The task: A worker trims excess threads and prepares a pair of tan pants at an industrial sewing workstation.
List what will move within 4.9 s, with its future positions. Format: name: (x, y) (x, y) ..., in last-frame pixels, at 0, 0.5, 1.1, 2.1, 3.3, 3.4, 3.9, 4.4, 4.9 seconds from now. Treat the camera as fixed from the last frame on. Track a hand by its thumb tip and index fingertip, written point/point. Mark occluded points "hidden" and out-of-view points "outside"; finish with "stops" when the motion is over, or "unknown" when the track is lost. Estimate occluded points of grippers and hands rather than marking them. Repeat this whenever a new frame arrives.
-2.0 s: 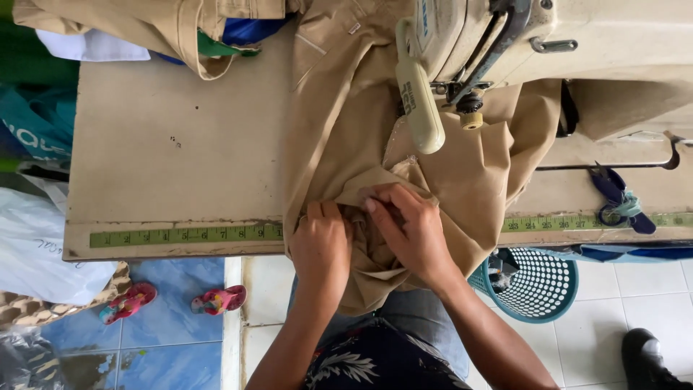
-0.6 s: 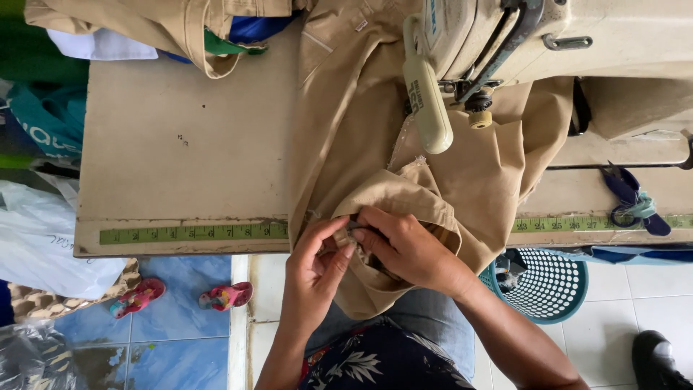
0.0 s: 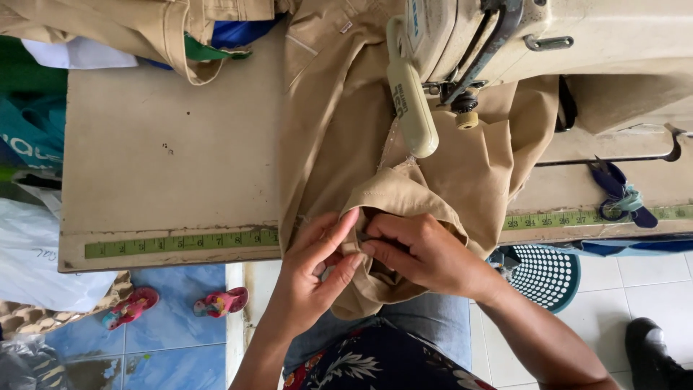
left hand: (358, 260)/(355, 214) (357, 258)/(367, 228) (366, 283)/(361, 223) (365, 282)/(357, 216) (366, 281)/(357, 215) (369, 281)/(360, 215) (370, 291)/(370, 224) (358, 278)/(361, 230) (364, 286)/(361, 223)
right hand: (365, 249)/(382, 257) (366, 246)/(378, 255) (371, 261)/(391, 269) (378, 255)/(397, 272) (374, 252)/(388, 265) (372, 257)/(389, 271) (376, 264)/(395, 275) (362, 258)/(379, 274) (367, 260)/(386, 279)

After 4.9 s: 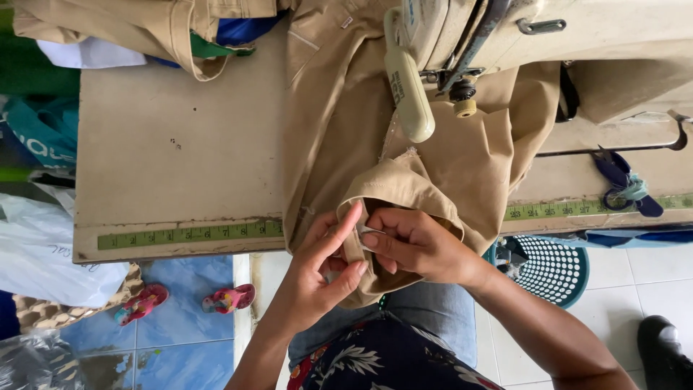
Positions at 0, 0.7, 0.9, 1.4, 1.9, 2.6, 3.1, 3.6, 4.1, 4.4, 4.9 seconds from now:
tan pants: (393, 171) (393, 172) (388, 173) (407, 161) (401, 169) stops
razor blade: (366, 232) (354, 212) (413, 212) (406, 231) (398, 250) (386, 217) (396, 215) (383, 235) (382, 233) hidden hidden
left hand: (363, 266)/(360, 205) (325, 237)/(325, 205) (322, 235)/(329, 214) (366, 175)/(373, 168) (340, 194)/(343, 181) (366, 222)/(353, 217) (355, 232)/(353, 232) (358, 241)/(355, 246) (361, 241)/(358, 246) (363, 241)/(360, 250) (362, 249)/(356, 261)
right hand: (365, 240)/(384, 259) (361, 227)/(355, 224) (406, 226)/(407, 230) (431, 291)/(419, 275) (398, 260)/(398, 265) (389, 223)/(387, 231) (395, 221)/(406, 231) (389, 249)/(394, 249) (385, 244)/(390, 245) (383, 247)/(388, 247) (383, 254)/(389, 254)

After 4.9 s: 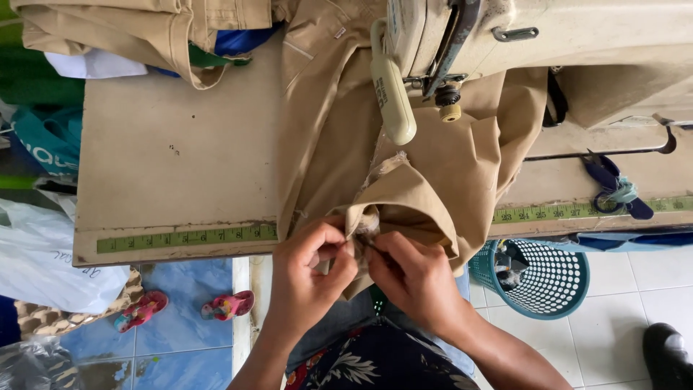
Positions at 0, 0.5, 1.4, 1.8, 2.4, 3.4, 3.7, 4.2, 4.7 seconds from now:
tan pants: (384, 171) (385, 172) (386, 169) (388, 170) (388, 172) (400, 170) (401, 172) (404, 168) (399, 179)
razor blade: hidden hidden (378, 256) (392, 244) (414, 226) (487, 247) (464, 249) (439, 282) (438, 176)
left hand: (348, 250)/(343, 260) (359, 250)/(361, 253) (363, 267)/(369, 209) (361, 257)/(360, 196) (357, 251)/(358, 215) (364, 227)/(347, 234) (348, 231)/(331, 210) (348, 190)/(347, 199) (394, 238)/(410, 239)
right hand: (371, 254)/(376, 255) (370, 257)/(390, 268) (377, 266)/(394, 277) (371, 277)/(386, 285) (418, 243)/(419, 252) (489, 260)/(487, 267) (463, 261)/(457, 264) (449, 293)/(427, 299) (430, 201)/(421, 197)

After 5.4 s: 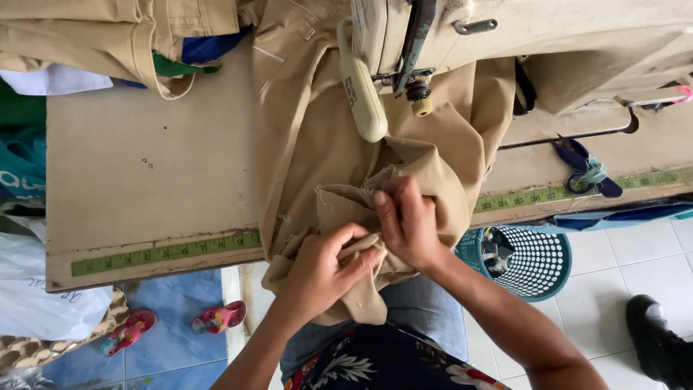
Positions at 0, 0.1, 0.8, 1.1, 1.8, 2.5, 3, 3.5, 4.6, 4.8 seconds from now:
razor blade: hidden hidden hidden hidden hidden (374, 262) (381, 262) hidden (387, 231) (356, 223)
left hand: (382, 256)/(373, 249) (374, 241)/(370, 241) (351, 254)/(352, 251) (350, 253)/(351, 251) (344, 259)/(344, 257) (367, 285)/(362, 280) (361, 279)/(359, 277) (355, 267)/(352, 276) (348, 242)/(347, 254) (344, 249)/(335, 262)
right hand: (381, 197)/(389, 191) (376, 195)/(379, 189) (363, 239)/(373, 241) (358, 243)/(368, 243) (365, 250)/(373, 254) (375, 277)/(369, 275) (382, 270)/(388, 267) (374, 264)/(384, 269) (382, 236)/(369, 235) (356, 229)/(359, 234)

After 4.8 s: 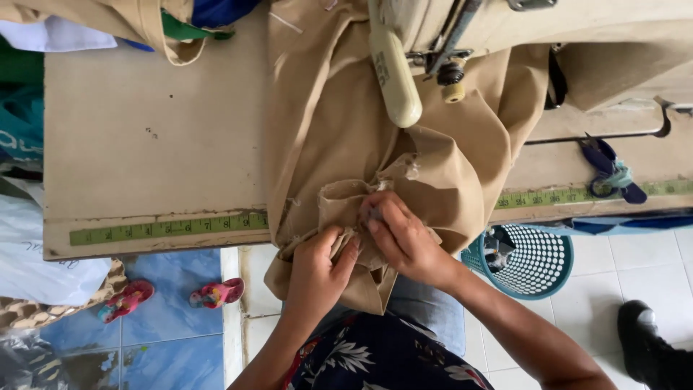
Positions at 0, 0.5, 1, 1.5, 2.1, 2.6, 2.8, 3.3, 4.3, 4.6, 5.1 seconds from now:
razor blade: (374, 214) hidden hidden hidden (366, 248) hidden hidden hidden (373, 243) (361, 259) hidden
left hand: (358, 241)/(346, 253) (351, 243)/(338, 260) (342, 253)/(330, 272) (327, 269)/(321, 282) (347, 274)/(347, 265) (344, 288)/(344, 284) (335, 295)/(331, 301) (335, 298)/(331, 303) (357, 283)/(351, 269) (349, 264)/(342, 252) (336, 274)/(327, 290)
right hand: (373, 221)/(376, 227) (361, 239)/(366, 241) (362, 248)/(372, 252) (364, 252)/(376, 259) (368, 253)/(376, 257) (364, 262)/(366, 264) (364, 264)/(372, 268) (364, 266)/(369, 270) (373, 253)/(368, 255) (362, 267)/(356, 263) (354, 262)/(358, 264)

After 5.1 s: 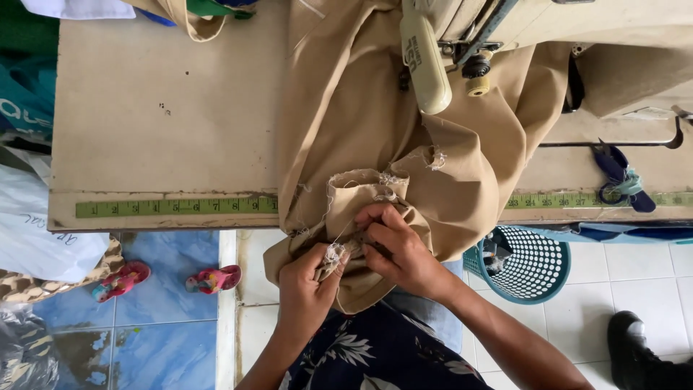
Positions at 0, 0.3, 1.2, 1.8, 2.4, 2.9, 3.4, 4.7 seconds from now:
tan pants: (404, 145) (403, 145) (402, 147) (401, 150) (421, 166) (416, 153) (419, 148) (390, 202)
razor blade: hidden hidden hidden (379, 240) (563, 157) (564, 164) stops
left hand: (346, 258)/(336, 274) (341, 260)/(336, 270) (337, 265)/(336, 271) (257, 271)/(254, 295) (420, 333)/(438, 315) (431, 263)/(433, 256) outside (325, 177)/(359, 154)
right hand: (366, 247)/(369, 249) (363, 252)/(369, 257) (356, 253)/(364, 256) (378, 255)/(363, 248) (569, 163)/(590, 150) (479, 210)/(485, 202) (525, 217)/(525, 214) (419, 227)/(390, 217)

